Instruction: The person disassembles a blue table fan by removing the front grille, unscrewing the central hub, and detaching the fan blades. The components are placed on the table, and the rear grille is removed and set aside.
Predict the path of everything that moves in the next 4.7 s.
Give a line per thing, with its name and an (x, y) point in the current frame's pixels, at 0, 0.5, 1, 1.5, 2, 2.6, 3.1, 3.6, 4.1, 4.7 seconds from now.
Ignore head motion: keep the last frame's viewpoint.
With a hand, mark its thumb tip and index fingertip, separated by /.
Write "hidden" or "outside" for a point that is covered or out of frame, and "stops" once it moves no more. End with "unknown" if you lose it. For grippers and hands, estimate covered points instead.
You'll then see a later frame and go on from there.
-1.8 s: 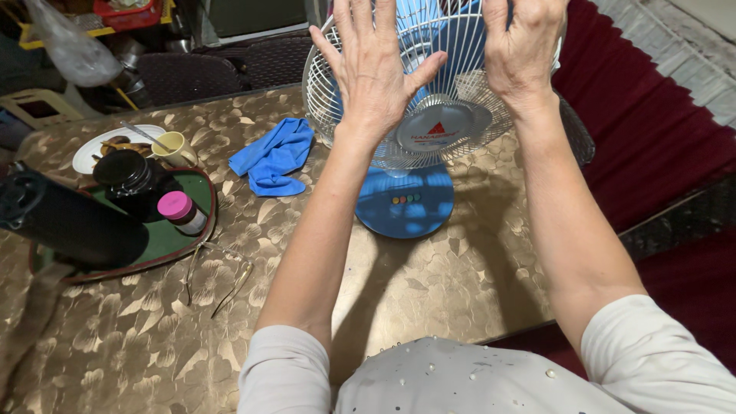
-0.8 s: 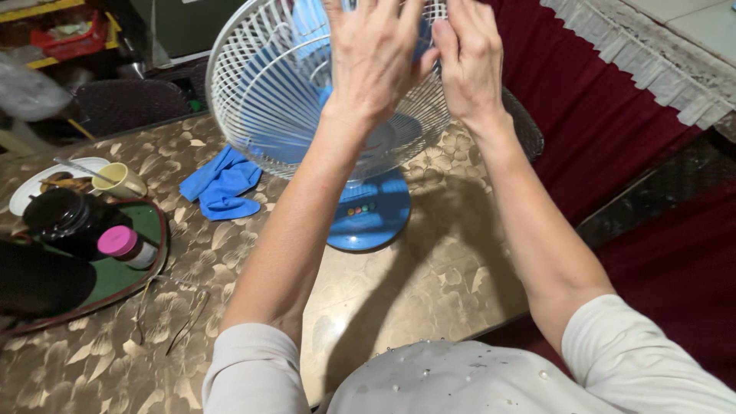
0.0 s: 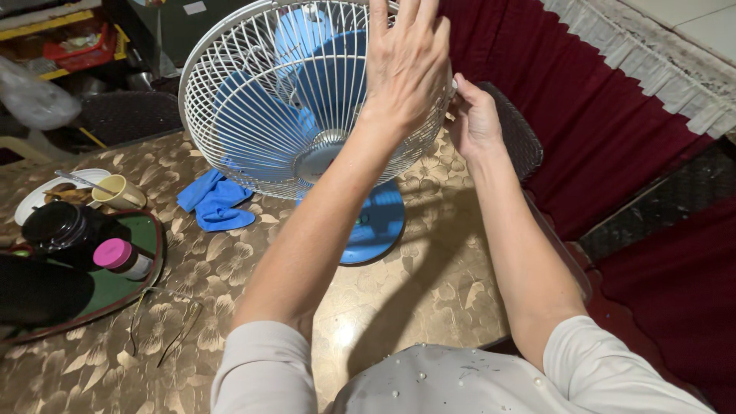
white wire front grille: (316, 109) (318, 109) (315, 110) (314, 109) (310, 109) (310, 109) (311, 107) (292, 125) (236, 134) (294, 120)
blue table fan: (324, 132) (324, 132) (323, 132) (323, 134) (319, 134) (319, 132) (319, 132) (286, 155) (224, 176) (277, 163)
left hand: (439, 49)/(433, 30) (452, 47)/(445, 37) (453, 48)/(447, 42) (454, 45)/(444, 46) (453, 52)/(448, 52) (455, 53)/(450, 58) (454, 55)/(452, 50) (214, 45)/(187, 41) (149, 137)/(141, 114) (197, 149)/(211, 156)
right hand: (458, 72)/(445, 80) (457, 67)/(440, 72) (463, 79)/(451, 84) (465, 72)/(452, 87) (456, 91)/(454, 95) (466, 89)/(449, 98) (461, 89)/(442, 99) (412, 40)/(405, 25) (150, 90)/(128, 69) (146, 92)/(137, 84)

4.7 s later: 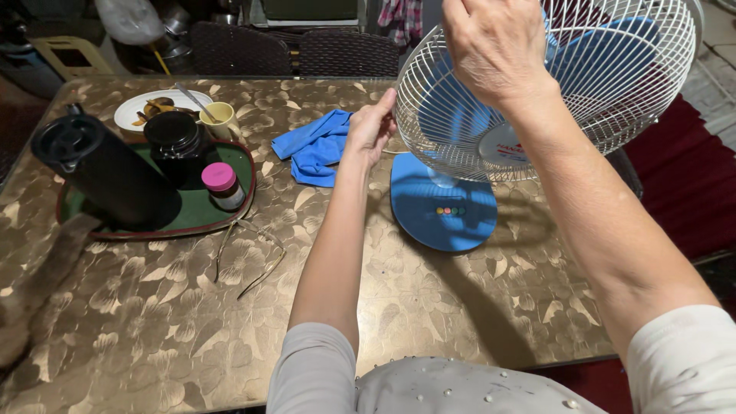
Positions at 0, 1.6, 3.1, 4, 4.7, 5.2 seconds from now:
white wire front grille: (546, 90) (516, 119) (515, 114) (523, 117) (519, 122) (529, 107)
blue table fan: (500, 127) (494, 153) (499, 140) (505, 141) (502, 145) (507, 134)
left hand: (391, 94)/(396, 104) (455, 156)/(433, 127) (481, 167)/(473, 156) (473, 169)/(467, 156) (471, 169)/(462, 154) (481, 168)/(460, 143)

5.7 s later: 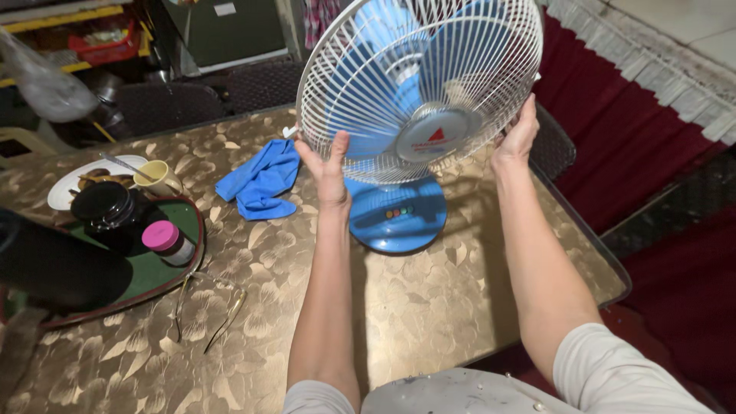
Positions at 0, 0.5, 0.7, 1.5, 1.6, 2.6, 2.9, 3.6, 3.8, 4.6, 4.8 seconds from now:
white wire front grille: (423, 98) (421, 86) (421, 83) (424, 79) (424, 79) (431, 85) (430, 80) (434, 92) (437, 103) (500, 232) (499, 246)
blue table fan: (412, 132) (401, 127) (399, 125) (397, 127) (397, 126) (403, 124) (398, 120) (390, 143) stops
left hand: (342, 135)/(301, 121) (327, 127)/(294, 117) (323, 125)/(294, 117) (337, 121)/(297, 118) (339, 121)/(297, 119) (349, 121)/(301, 112) (353, 115)/(288, 107) (303, 125)/(307, 131) (299, 129)/(315, 123) (364, 207)/(362, 222) (390, 225)/(390, 214)
right hand: (534, 98)/(507, 91) (532, 74)/(510, 74) (538, 60)/(547, 44) outside outside (526, 92)/(515, 106) (535, 84)/(522, 97) (532, 93)/(525, 110) (540, 98)/(531, 115) (629, 189)/(573, 186) (620, 224)/(592, 218)

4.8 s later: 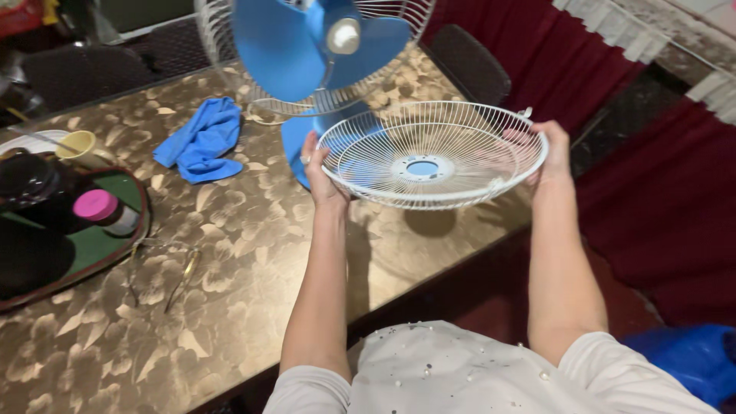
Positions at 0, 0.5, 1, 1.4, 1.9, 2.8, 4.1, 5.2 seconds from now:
white wire front grille: (431, 158) (451, 173) (448, 150) (447, 127) (444, 118) (438, 115) stops
blue fan blades: (322, 37) (322, 37) (322, 37) (322, 37) (322, 37) (322, 37) (344, 6) (343, 12)
left hand: (327, 153)/(327, 143) (388, 193)/(376, 168) (403, 169)/(392, 160) (412, 152)/(386, 149) (412, 151)/(391, 137) (356, 59)/(368, 51) outside outside
right hand: (539, 124)/(517, 125) (526, 173)/(525, 164) (512, 173)/(506, 165) (503, 151)/(500, 146) (493, 145)/(494, 133) (394, 46)/(391, 45) (328, 17)/(339, 48) (336, 25)/(341, 48)

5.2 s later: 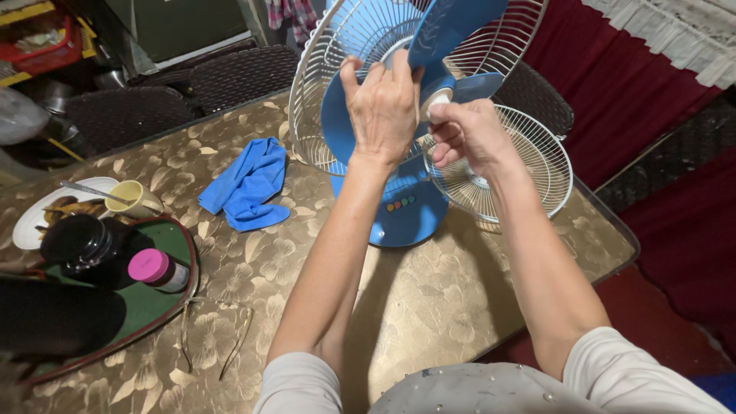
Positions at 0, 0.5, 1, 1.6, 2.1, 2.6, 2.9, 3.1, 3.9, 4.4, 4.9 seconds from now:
right hand: (436, 112)/(436, 131) (429, 110)/(446, 128) (429, 108)/(445, 130) (458, 92)/(453, 109) (428, 104)/(449, 97) (450, 89)/(441, 102) (426, 118)/(441, 96) (430, 105)/(439, 105) (428, 100)/(440, 100) (431, 103)/(431, 107) (429, 105)/(438, 105)

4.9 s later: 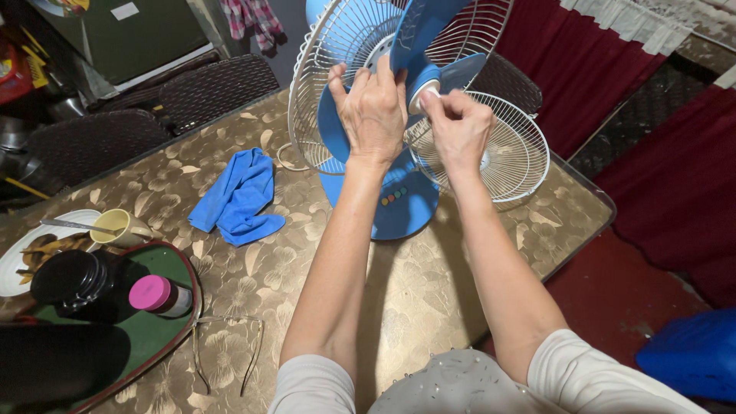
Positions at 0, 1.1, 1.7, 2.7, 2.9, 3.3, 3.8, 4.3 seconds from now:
right hand: (423, 97)/(431, 96) (425, 99)/(429, 104) (429, 93)/(426, 100) (423, 106)/(435, 100) (430, 92)/(432, 102) (416, 107)/(436, 89) (427, 95)/(439, 87) (430, 95)/(425, 113)

